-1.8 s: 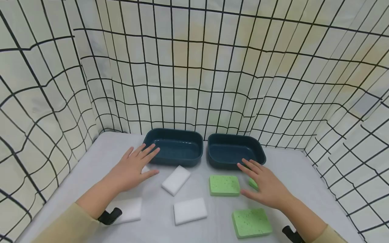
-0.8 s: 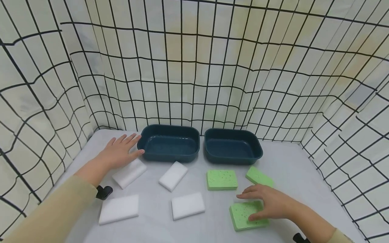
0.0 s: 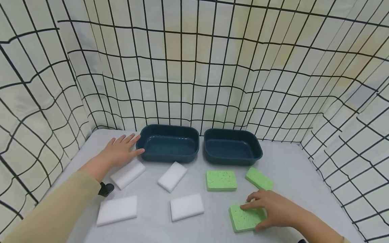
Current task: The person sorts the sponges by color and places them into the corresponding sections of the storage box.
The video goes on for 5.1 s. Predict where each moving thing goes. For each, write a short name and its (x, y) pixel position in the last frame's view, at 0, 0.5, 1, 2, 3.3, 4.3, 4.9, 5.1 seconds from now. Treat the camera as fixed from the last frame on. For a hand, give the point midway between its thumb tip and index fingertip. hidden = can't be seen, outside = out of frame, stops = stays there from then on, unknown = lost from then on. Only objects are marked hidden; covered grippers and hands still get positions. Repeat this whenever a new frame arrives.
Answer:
green sponge: (247, 217) (247, 217) (244, 202) (210, 160) (169, 143) (157, 145) stops
right hand: (239, 218) (238, 216) (236, 202) (202, 162) (162, 145) (154, 144) (158, 141) (162, 140)

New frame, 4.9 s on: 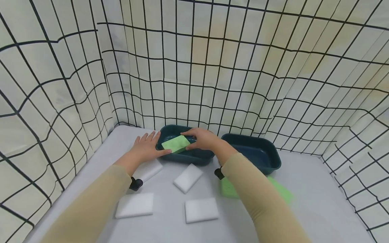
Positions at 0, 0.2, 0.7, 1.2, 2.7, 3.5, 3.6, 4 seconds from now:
green sponge: (281, 190) (281, 190) (281, 190) (281, 190) (278, 190) (283, 185) (280, 182) (265, 171)
right hand: (176, 141) (181, 140) (202, 144) (231, 154) (265, 189) (269, 185) (266, 182) (253, 172)

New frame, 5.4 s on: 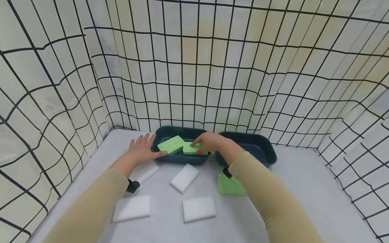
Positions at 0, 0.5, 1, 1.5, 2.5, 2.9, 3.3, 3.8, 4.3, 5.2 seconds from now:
green sponge: (231, 185) (231, 185) (231, 185) (231, 185) (231, 185) (231, 185) (231, 185) (236, 184) (235, 179) (223, 163)
right hand: (186, 149) (184, 153) (184, 149) (190, 146) (224, 167) (233, 176) (231, 182) (229, 184) (229, 180) (219, 164)

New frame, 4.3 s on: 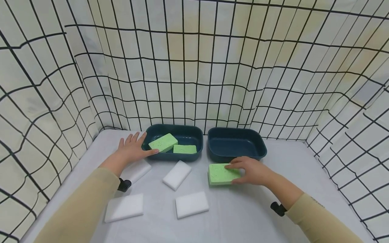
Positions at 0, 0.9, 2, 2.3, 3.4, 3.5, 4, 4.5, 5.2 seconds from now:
green sponge: (224, 173) (212, 159) (176, 140) (173, 141) stops
right hand: (220, 175) (209, 160) (172, 142) (168, 142) (173, 137) (175, 136) (192, 137) (225, 140) (250, 143)

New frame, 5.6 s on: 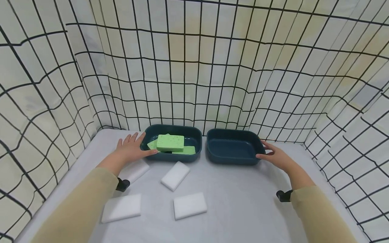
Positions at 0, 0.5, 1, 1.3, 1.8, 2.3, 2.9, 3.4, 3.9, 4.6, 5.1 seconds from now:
white sponge: (190, 206) (190, 206) (190, 206) (190, 206) (190, 206) (190, 206) (190, 206) (191, 205) (192, 201) (205, 164) (223, 144)

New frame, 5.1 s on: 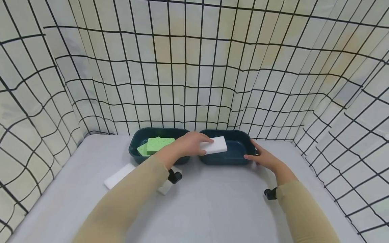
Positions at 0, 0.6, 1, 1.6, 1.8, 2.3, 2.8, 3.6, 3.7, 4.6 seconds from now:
white sponge: (214, 145) (222, 151) (221, 153) stops
white sponge: (165, 188) (165, 188) (165, 188) (165, 188) (165, 188) (165, 188) (165, 188) (165, 188) (165, 182) (166, 180)
left hand: (202, 147) (211, 149) (210, 150) (213, 146) (210, 145) (192, 149) (162, 162) (161, 178) (162, 179) (161, 181)

